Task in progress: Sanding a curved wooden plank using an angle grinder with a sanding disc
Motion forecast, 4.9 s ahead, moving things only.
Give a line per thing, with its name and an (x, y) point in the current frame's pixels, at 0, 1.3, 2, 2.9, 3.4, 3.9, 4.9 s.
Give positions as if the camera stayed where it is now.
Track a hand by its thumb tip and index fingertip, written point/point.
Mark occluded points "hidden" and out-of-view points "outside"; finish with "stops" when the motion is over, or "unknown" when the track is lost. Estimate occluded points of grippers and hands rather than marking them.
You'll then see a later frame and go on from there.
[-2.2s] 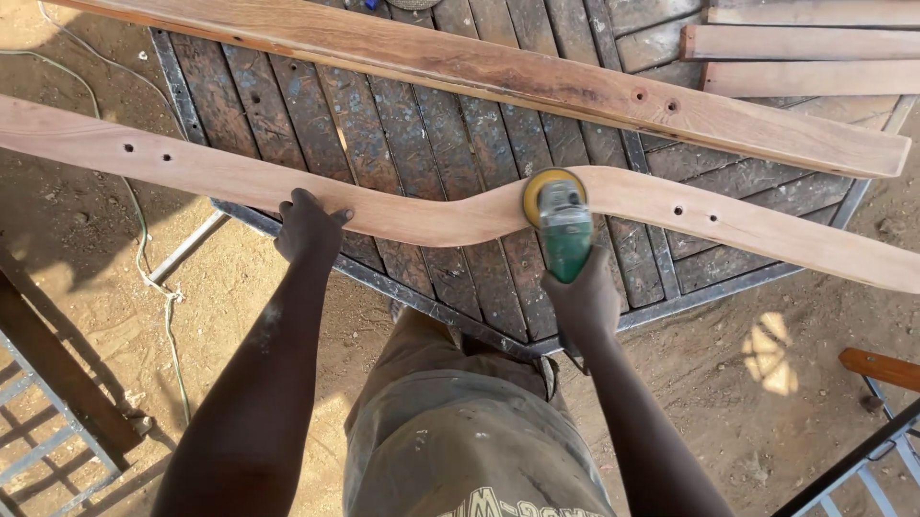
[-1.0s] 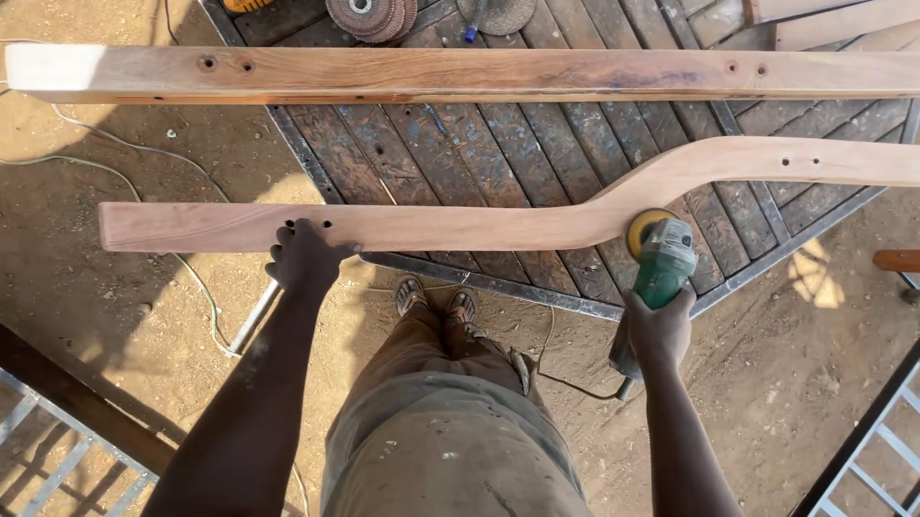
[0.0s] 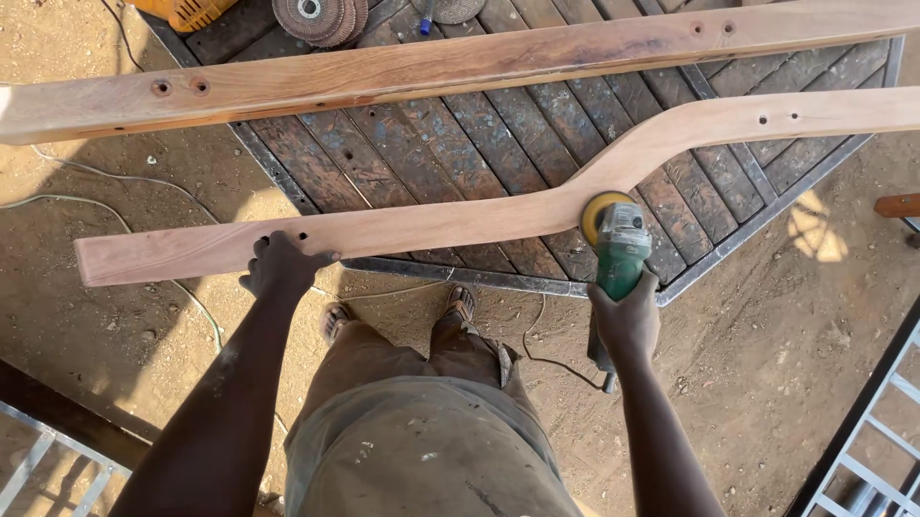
green angle grinder with yellow sanding disc: (620, 273) (364, 289) (112, 285) (360, 313) (309, 316) (216, 287) (282, 274)
curved pale wooden plank: (578, 201) (483, 207) (432, 210) (487, 207) (486, 160) (490, 120) (521, 130)
left hand: (339, 253)/(290, 247) (82, 234)/(115, 239) (27, 262)/(107, 246) (120, 235)/(135, 242) (77, 198)/(100, 245) (119, 245)/(141, 275) (191, 244)/(211, 256)
right hand: (590, 286)/(633, 278) (333, 305)/(379, 301) (105, 334)/(146, 282) (317, 328)/(377, 325) (270, 340)/(318, 333) (167, 333)/(248, 292) (237, 314)/(298, 295)

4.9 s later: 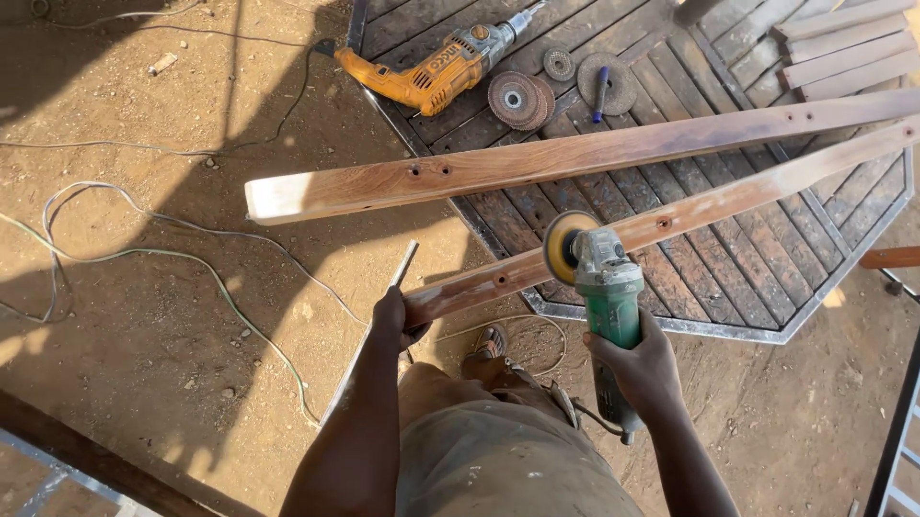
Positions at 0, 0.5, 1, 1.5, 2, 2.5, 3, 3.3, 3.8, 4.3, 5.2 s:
green angle grinder with yellow sanding disc: (611, 306) (667, 281) (683, 251) (557, 273) (626, 265) (513, 280) (504, 285) (502, 293) (509, 299) (511, 308) (590, 290)
curved pale wooden plank: (747, 192) (803, 171) (794, 171) (774, 169) (768, 170) (761, 168) (751, 162) (760, 167) (765, 170) (764, 172) (780, 169)
left hand: (402, 290)/(404, 302) (462, 255)/(454, 266) (463, 258)/(470, 269) (455, 258)/(468, 256) (455, 262)/(468, 260) (449, 257)/(468, 257) (437, 243)/(463, 258) (432, 241)/(466, 258) (431, 233)/(469, 254) (423, 230)/(470, 254) (447, 235)/(464, 259)
right hand: (579, 341)/(610, 325) (639, 299)/(664, 292) (653, 269)/(695, 258) (551, 311)/(579, 280) (599, 284)/(638, 271) (508, 320)/(537, 285) (498, 326)/(529, 285) (494, 331)/(525, 294) (502, 339)/(533, 300) (510, 349)/(537, 304) (575, 328)/(609, 297)

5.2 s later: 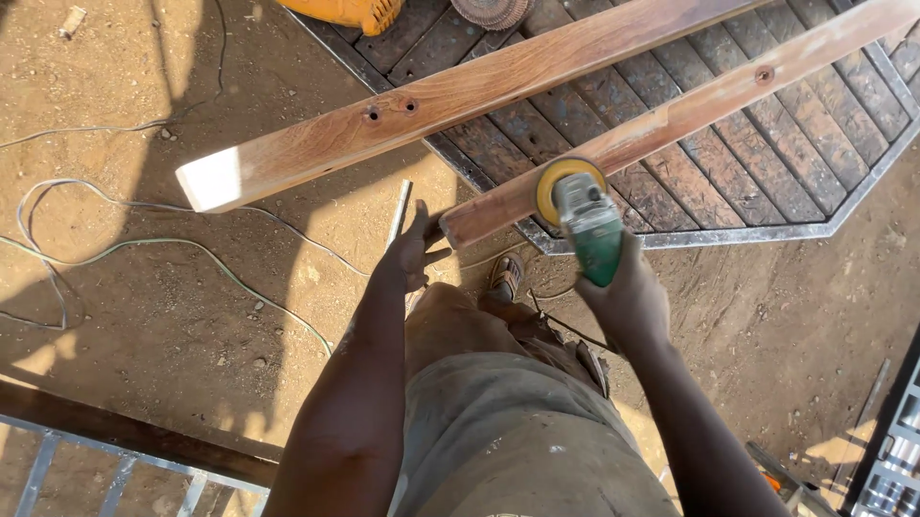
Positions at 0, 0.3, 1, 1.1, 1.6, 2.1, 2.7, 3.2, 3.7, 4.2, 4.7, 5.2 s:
green angle grinder with yellow sanding disc: (594, 237) (645, 211) (619, 213) (578, 223) (658, 191) (632, 201) (789, 151) (641, 217) (713, 184) (739, 143) (738, 129) (781, 117)
curved pale wooden plank: (841, 39) (840, 34) (838, 37) (843, 34) (846, 33) (852, 26) (884, 19) (861, 29) (861, 30) (864, 26) (866, 25) (876, 21)
left hand: (419, 193)/(447, 212) (434, 203)/(445, 214) (438, 212)/(446, 224) (436, 211)/(445, 223) (438, 212)/(446, 224) (425, 188)/(448, 208) (436, 198)/(450, 210) stops
right hand: (579, 284)/(617, 241) (612, 250)/(660, 217) (597, 254)/(645, 216) (569, 272)/(602, 228) (635, 229)/(680, 192) (620, 247)/(655, 201) (755, 180)/(810, 150) (649, 259)/(669, 202) (693, 226)/(733, 186) (723, 188)/(766, 134) (721, 172)/(762, 138) (757, 154)/(809, 114)

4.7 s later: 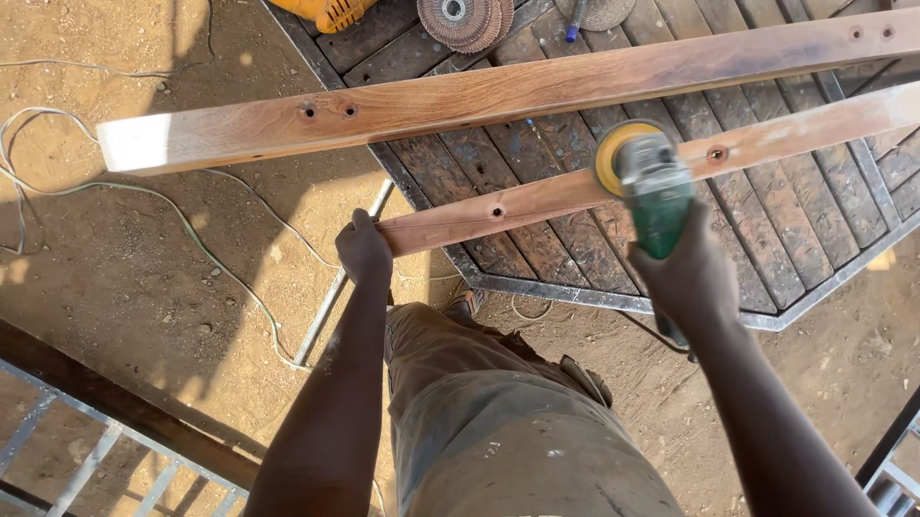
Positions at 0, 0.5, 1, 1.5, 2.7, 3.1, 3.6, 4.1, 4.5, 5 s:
green angle grinder with yellow sanding disc: (658, 208) (704, 205) (549, 235) (683, 242) (383, 257) (381, 264) (377, 273) (400, 277) (513, 246) (835, 185)
curved pale wooden plank: (812, 129) (820, 127) (805, 134) (799, 137) (699, 137) (711, 137) (721, 127) (756, 126) (791, 119) (848, 115)
left hand: (360, 215)/(385, 229) (360, 217)/(381, 235) (364, 215)/(381, 222) (365, 209)/(385, 219) (315, 207)/(383, 219) (322, 203)/(390, 218) (314, 191)/(388, 218) (306, 193)/(381, 224) (356, 181)/(361, 201) (501, 145)/(484, 173)
right hand: (633, 249)/(681, 223) (674, 238)/(735, 209) (537, 285)/(578, 241) (644, 266)/(709, 241) (372, 305)/(413, 255) (363, 315)/(411, 275) (356, 325)/(406, 288) (380, 325)/(429, 293) (485, 294)/(536, 270) (789, 209)/(855, 199)

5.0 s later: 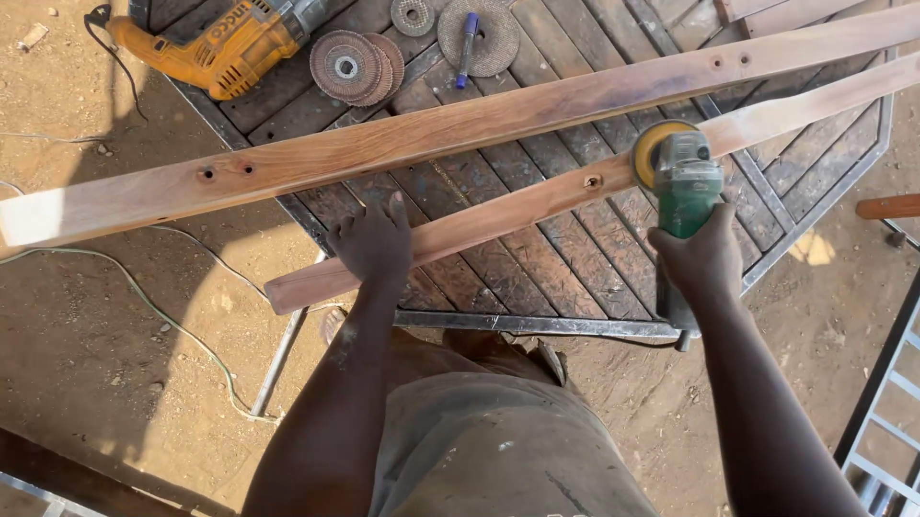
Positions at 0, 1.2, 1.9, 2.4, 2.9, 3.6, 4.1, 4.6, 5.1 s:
green angle grinder with yellow sanding disc: (684, 208) (738, 221) (672, 219) (656, 227) (627, 228) (554, 226) (819, 181) (590, 226) (787, 185)
curved pale wooden plank: (690, 145) (689, 151) (689, 152) (692, 151) (671, 156) (688, 152) stops
left hand: (394, 193)/(386, 219) (400, 197)/(395, 223) (397, 189)/(397, 210) (398, 190)/(395, 210) (393, 188)/(395, 207) (414, 196)/(408, 211) (416, 199)/(406, 206) (415, 192)/(409, 218) (419, 193)/(408, 215)
right hand: (650, 233)/(705, 219) (699, 241)/(763, 219) (664, 259)/(699, 217) (634, 269)/(681, 234) (610, 274)/(656, 233) (568, 274)/(583, 220) (784, 190)/(841, 181) (603, 273)/(616, 210) (749, 208)/(809, 182)

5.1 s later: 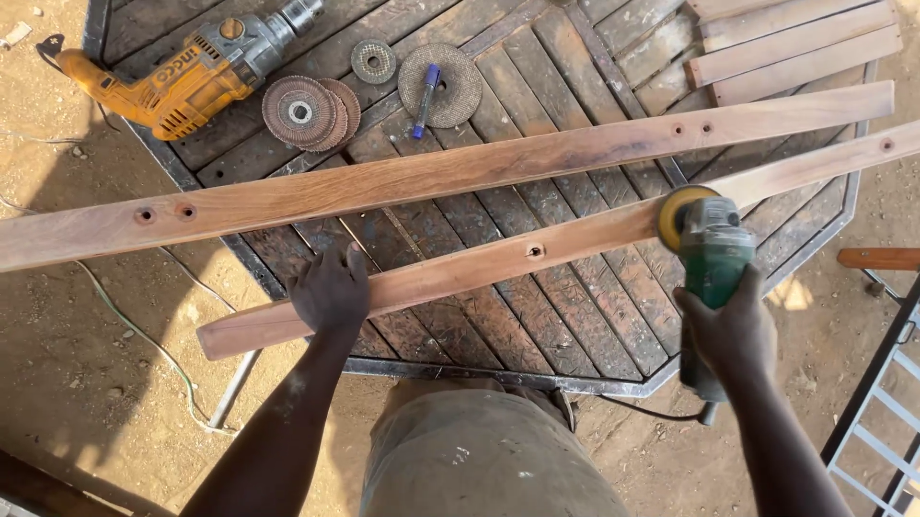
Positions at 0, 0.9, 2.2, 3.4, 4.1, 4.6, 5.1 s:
green angle grinder with yellow sanding disc: (713, 273) (726, 261) (506, 317) (621, 272) (806, 246) (829, 233) (819, 245)
curved pale wooden plank: (630, 223) (630, 222) (633, 223) (638, 222) (657, 212) stops
left hand: (352, 244)/(344, 262) (352, 250)/(346, 260) (359, 250)/(346, 266) (357, 248)/(347, 270) (580, 196)/(568, 217) (573, 201)/(564, 218) (569, 204)/(565, 222)
right hand: (673, 293)/(736, 271) (693, 279)/(747, 266) (510, 370)/(533, 304) (619, 320)/(655, 262) (789, 268)/(814, 233) (812, 249)/(829, 232) (806, 272)/(821, 244)

